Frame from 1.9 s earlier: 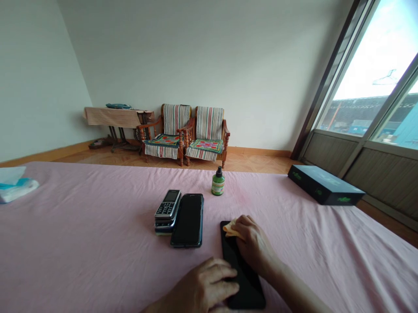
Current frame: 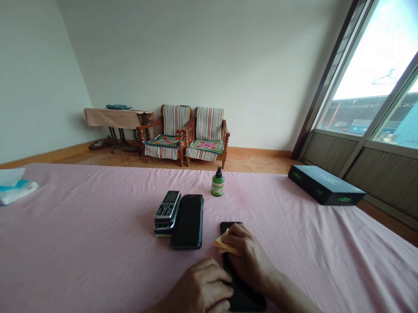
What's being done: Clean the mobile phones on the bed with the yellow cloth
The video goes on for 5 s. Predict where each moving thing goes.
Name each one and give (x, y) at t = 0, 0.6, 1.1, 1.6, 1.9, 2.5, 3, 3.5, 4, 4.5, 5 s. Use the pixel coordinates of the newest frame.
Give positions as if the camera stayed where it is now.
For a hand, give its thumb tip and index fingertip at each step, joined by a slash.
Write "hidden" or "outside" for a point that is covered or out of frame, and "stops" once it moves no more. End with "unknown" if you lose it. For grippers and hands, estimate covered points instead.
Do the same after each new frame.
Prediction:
black smartphone: (239, 262) (240, 261) (241, 261) (239, 260) (239, 261) (239, 261) (238, 260) (238, 259) (235, 256) (233, 254) (234, 257)
yellow cloth: (224, 243) (227, 227) (222, 231) (235, 233) (235, 228) (238, 231) (251, 274) (235, 230) (227, 253) (221, 246) (215, 232)
left hand: (231, 308)/(239, 299) (231, 309)/(241, 301) (231, 303)/(242, 301) outside/(241, 302) outside/(242, 301) (230, 309)/(240, 302) (230, 307)/(242, 300) (231, 303)/(242, 298) outside/(234, 301) (233, 306)/(226, 301) (230, 305)/(225, 299)
right hand: (229, 243)/(220, 249) (234, 229)/(225, 232) (229, 230)/(217, 233) (244, 237)/(238, 245) (243, 230)/(238, 238) (244, 229)/(242, 242) (261, 280)/(248, 281) (244, 231)/(237, 240) (230, 255)/(223, 265) (223, 246)/(216, 253) (218, 232)/(209, 239)

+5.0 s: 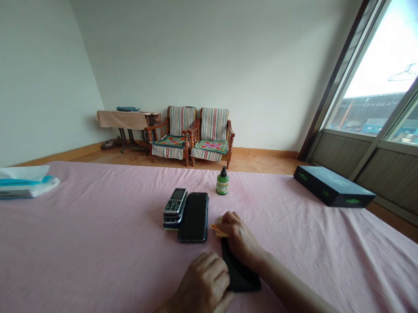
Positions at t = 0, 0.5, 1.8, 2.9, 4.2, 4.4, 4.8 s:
black smartphone: (238, 252) (236, 247) (236, 249) (235, 245) stops
yellow cloth: (219, 228) (228, 276) (241, 280) (226, 244) (246, 248) (243, 256) (237, 237)
left hand: (233, 296)/(229, 289) (220, 289)/(232, 259) (225, 291)/(229, 243) (223, 283)/(227, 273) (227, 271)/(214, 284) (229, 284)/(226, 289) (230, 283)/(234, 290)
right hand: (222, 228)/(214, 234) (225, 274)/(222, 284) (241, 286)/(233, 289) (226, 249)/(221, 255) (254, 256)/(239, 247) (251, 264)/(234, 258) (237, 240)/(228, 242)

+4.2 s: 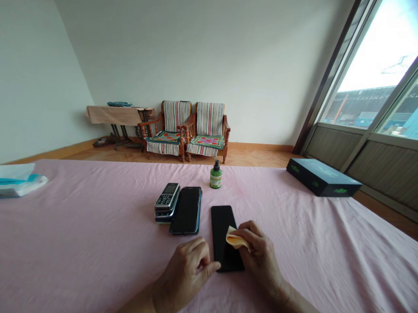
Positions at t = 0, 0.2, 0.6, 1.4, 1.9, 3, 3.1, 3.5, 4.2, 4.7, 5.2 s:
yellow cloth: (236, 238) (233, 246) (228, 229) (219, 238) (231, 228) (228, 272) (241, 274) (234, 278) (233, 278) (244, 277) (240, 275)
left hand: (216, 261)/(204, 273) (218, 273)/(216, 277) (219, 271)/(223, 278) (217, 274)/(218, 273) (218, 275)/(222, 263) (208, 269)/(222, 248) (206, 269)/(222, 249) (208, 265)/(223, 255) (210, 262)/(223, 257) (208, 261)/(222, 258) (212, 274)/(222, 257)
right hand: (243, 245)/(229, 238) (240, 253)/(225, 249) (228, 231)/(220, 233) (220, 241)/(213, 247) (232, 230)/(222, 230) (227, 281)/(225, 286) (238, 280)/(238, 289) (232, 284)/(231, 293) (230, 282)/(230, 291) (243, 273)/(244, 290) (239, 272)/(236, 290)

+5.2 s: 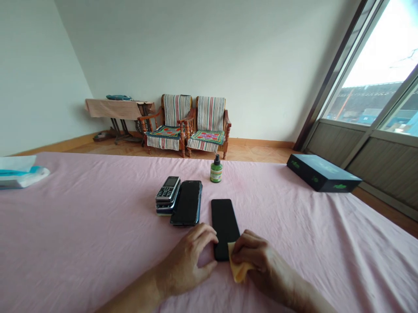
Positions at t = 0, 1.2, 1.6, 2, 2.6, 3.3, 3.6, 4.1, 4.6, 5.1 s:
black smartphone: (225, 227) (226, 227) (225, 228) (223, 228) (225, 228) (224, 226) (211, 222) (212, 225) stops
yellow cloth: (238, 263) (225, 204) (216, 201) (210, 222) (225, 262) (238, 223) (226, 236) (228, 191) (215, 219) (218, 214)
left hand: (211, 263)/(221, 247) (219, 260)/(221, 270) (219, 260)/(219, 270) (218, 260)/(216, 270) (212, 260)/(219, 237) (220, 263)/(224, 229) (213, 248)/(215, 216) (208, 252)/(213, 218) stops
right hand: (237, 261)/(234, 277) (228, 203)/(224, 211) (220, 200)/(215, 207) (215, 223)/(207, 229) (227, 258)/(221, 271) (237, 220)/(234, 228) (226, 240)/(223, 243) (230, 193)/(221, 189) (222, 219)/(208, 207) (225, 215)/(211, 207)

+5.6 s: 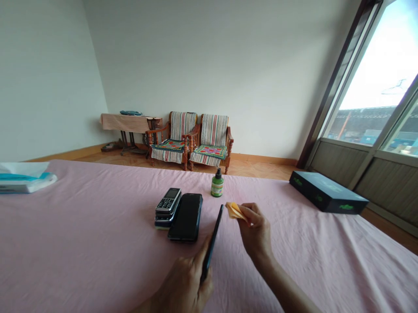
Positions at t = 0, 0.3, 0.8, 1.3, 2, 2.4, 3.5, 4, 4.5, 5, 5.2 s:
yellow cloth: (235, 211) (222, 218) (220, 225) (215, 242) (207, 266) (220, 219) (227, 205) (225, 207) (225, 213) (234, 214) (233, 213)
left hand: (208, 271)/(217, 234) (207, 272)/(217, 233) (208, 271)/(214, 230) (208, 271)/(217, 236) (217, 279)/(222, 283) (207, 270)/(216, 234) (208, 268)/(218, 234) (208, 266)/(217, 233) (208, 258)/(212, 235) (204, 253)/(203, 230) (211, 266)/(210, 227)
right hand: (237, 216)/(228, 210) (225, 222)/(216, 217) (226, 230)/(215, 224) (223, 245)/(210, 238) (211, 279)/(201, 269) (225, 228)/(213, 216) (227, 210)/(223, 218) (227, 215)/(220, 217) (230, 220)/(226, 226) (233, 215)/(232, 225) (235, 219)/(233, 225)

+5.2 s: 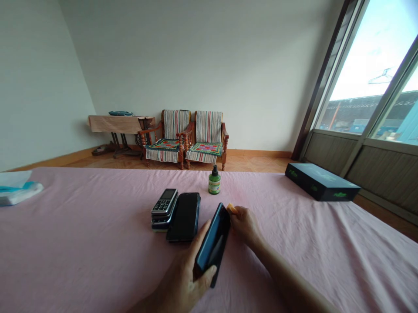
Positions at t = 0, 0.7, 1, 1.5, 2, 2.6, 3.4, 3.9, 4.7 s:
yellow cloth: (232, 210) (229, 211) (230, 208) (230, 207) (215, 237) (217, 219) (210, 248) (228, 236) (238, 267)
left hand: (212, 265)/(208, 226) (210, 267)/(227, 252) (209, 263)/(219, 243) (206, 264)/(219, 239) (201, 266)/(216, 245) (202, 263)/(215, 239) (209, 264)/(218, 252) (200, 264)/(220, 239) (224, 251)/(227, 240)
right hand: (233, 215)/(232, 221) (231, 214)/(230, 223) (230, 209)/(228, 219) (228, 207)/(224, 213) (219, 246)/(205, 237) (223, 226)/(211, 214) (217, 258)/(201, 237) (233, 244)/(218, 229) (247, 274)/(234, 249)

